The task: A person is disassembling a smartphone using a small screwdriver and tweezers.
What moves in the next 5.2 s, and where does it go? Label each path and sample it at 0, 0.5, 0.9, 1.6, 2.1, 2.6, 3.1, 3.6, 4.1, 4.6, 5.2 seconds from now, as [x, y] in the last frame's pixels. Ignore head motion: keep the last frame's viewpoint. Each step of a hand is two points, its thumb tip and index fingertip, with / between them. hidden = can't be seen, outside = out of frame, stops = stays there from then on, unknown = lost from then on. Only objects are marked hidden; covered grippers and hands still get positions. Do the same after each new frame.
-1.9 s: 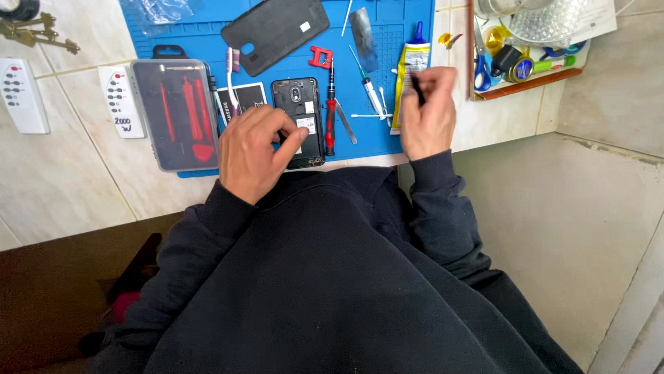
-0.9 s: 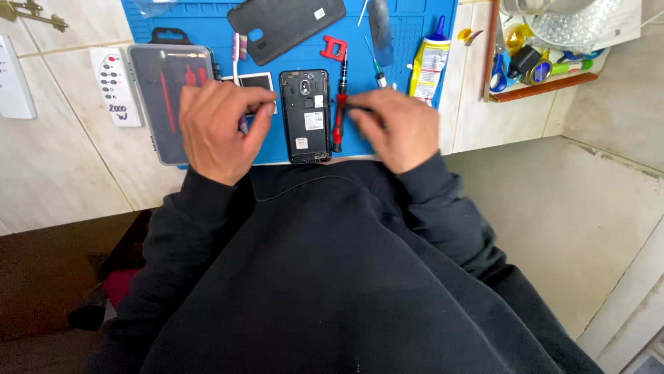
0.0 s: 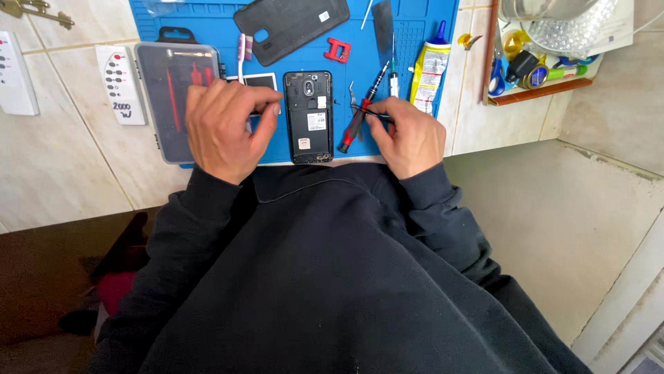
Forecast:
red and black precision screwdriver: [362, 109] [362, 109] [362, 109] [362, 109] [362, 109] [362, 109] [362, 109] [362, 109] [362, 109] [371, 110] [394, 90]
black curved tweezers: [376, 114] [400, 81] [379, 74] [379, 81] [382, 66] [377, 69] [385, 84] [385, 96] [402, 77] stops
left hand: [277, 101]/[277, 101] [273, 97]/[279, 102] [268, 97]/[273, 101] [294, 125]/[301, 104] [294, 126]/[302, 105] [295, 124]/[299, 106] [295, 124]/[296, 109] [292, 117]/[291, 110] [291, 117]/[289, 113] [280, 123]/[265, 134] [284, 118]/[268, 129]
right hand: [370, 120]/[374, 113] [392, 81]/[397, 78] [375, 74]/[379, 74] [377, 83]/[378, 74] [382, 67]/[385, 62] [378, 69]/[379, 64] [383, 84]/[385, 78] [385, 98]/[387, 97] [380, 103]/[374, 85] [358, 127]/[363, 118] [396, 97]/[416, 86]

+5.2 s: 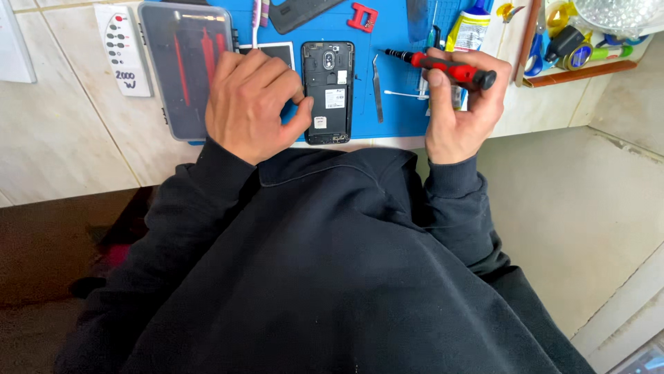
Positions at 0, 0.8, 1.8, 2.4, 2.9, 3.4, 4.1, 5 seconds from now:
red and black precision screwdriver: [434, 63] [428, 57] [478, 80] [493, 96] [493, 101] [488, 100] [482, 100] [416, 57]
left hand: [304, 92]/[287, 104] [306, 90]/[289, 102] [387, 107]/[386, 87] [393, 105]/[389, 108] [389, 103]/[381, 113] [384, 100]/[376, 111] [378, 97]/[370, 116] [297, 93]/[294, 72]
right hand: [435, 72]/[460, 60] [427, 64]/[451, 54] [509, 81]/[504, 71] [523, 96]/[531, 78] [512, 100]/[530, 81] [507, 100]/[525, 81] [496, 100]/[524, 79] [443, 55]/[475, 47]

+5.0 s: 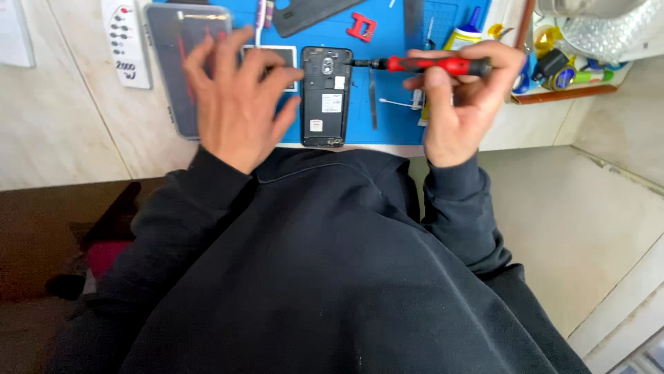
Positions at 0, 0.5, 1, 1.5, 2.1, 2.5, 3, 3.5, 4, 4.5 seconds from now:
red and black precision screwdriver: [413, 64] [361, 42] [369, 37] [368, 37] [369, 37] [381, 59] [374, 60] [373, 60] [371, 61] [367, 64]
left hand: [297, 95]/[296, 74] [286, 93]/[306, 70] [287, 93]/[307, 71] [287, 94]/[306, 72] [286, 92]/[306, 72] [285, 90]/[304, 70] [286, 89]/[305, 63] stops
right hand: [438, 64]/[468, 59] [373, 44]/[397, 30] [380, 32]/[410, 27] [382, 25]/[406, 17] [386, 33]/[410, 22] [403, 61]/[418, 58] [395, 63]/[410, 61] [394, 62]/[410, 61] [393, 68]/[409, 63] [388, 72]/[407, 69]

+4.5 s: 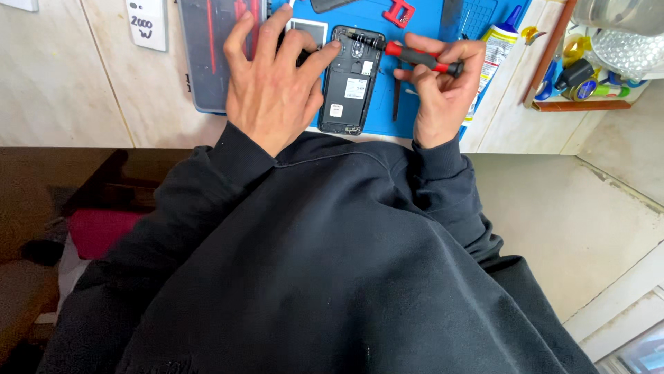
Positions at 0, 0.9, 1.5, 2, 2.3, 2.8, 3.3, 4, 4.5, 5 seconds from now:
red and black precision screwdriver: [403, 52] [401, 54] [398, 61] [416, 64] [414, 80] [407, 63] [401, 59] [398, 57] [399, 55] [398, 40]
left hand: [311, 70]/[335, 45] [308, 69]/[334, 47] [307, 70]/[333, 46] [345, 63]/[336, 69] [368, 46]/[368, 47] [355, 50]/[350, 29] [313, 38]/[318, 55] [324, 46]/[323, 40] [326, 49]/[331, 26] [323, 49]/[329, 32]
right hand: [422, 63]/[444, 62] [418, 69]/[441, 70] [417, 74]/[434, 77] [432, 74]/[456, 92] [435, 94]/[446, 110] [424, 75]/[438, 70] [419, 63]/[428, 62] [417, 63]/[429, 63] [413, 60]/[430, 61] [406, 44]/[425, 43]

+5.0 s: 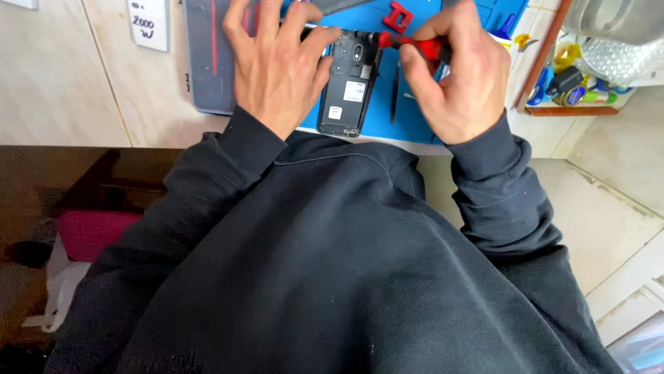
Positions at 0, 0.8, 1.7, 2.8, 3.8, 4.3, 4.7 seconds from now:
red and black precision screwdriver: [400, 43] [399, 44] [399, 46] [399, 46] [369, 36] [373, 32] [371, 46]
left hand: [326, 51]/[332, 33] [326, 51]/[332, 32] [328, 51]/[333, 32] [327, 51]/[334, 33] [324, 52]/[314, 37] [324, 51]/[315, 42] [323, 49]/[317, 44]
right hand: [408, 46]/[427, 46] [407, 45]/[423, 46] [407, 46]/[421, 48] [410, 46]/[423, 50] [373, 51]/[378, 31] [364, 46]/[380, 1] [349, 43]/[396, 32]

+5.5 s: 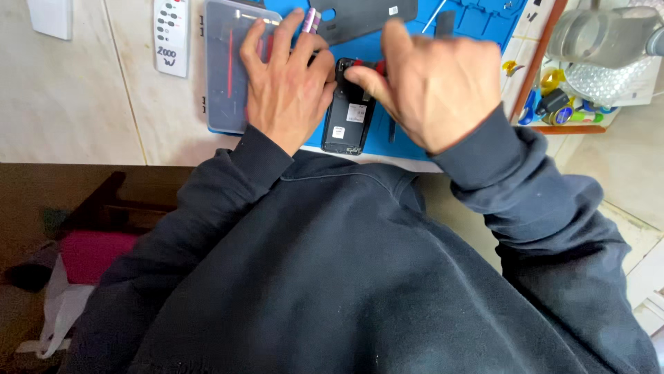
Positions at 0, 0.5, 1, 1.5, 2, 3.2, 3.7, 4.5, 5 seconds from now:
red and black precision screwdriver: [382, 68] [377, 65] [377, 68] [391, 59] [440, 107] [426, 105] stops
silver curved tweezers: [392, 128] [392, 128] [392, 128] [392, 128] [392, 128] [487, 72] [480, 60] [476, 61] [489, 86]
left hand: [330, 79]/[325, 68] [329, 78]/[325, 71] [329, 76]/[324, 70] [329, 77]/[324, 72] [334, 70]/[330, 77] [338, 73]/[335, 70] [338, 71]/[335, 70] [337, 71]/[334, 69] [350, 70]/[347, 78]
right hand: [349, 77]/[400, 45] [350, 77]/[385, 50] [352, 71]/[388, 54] [375, 64]/[401, 55] [414, 131]/[427, 141] [442, 86]/[444, 68] [444, 66]/[446, 60] [444, 67]/[444, 64] [433, 94]/[437, 84]

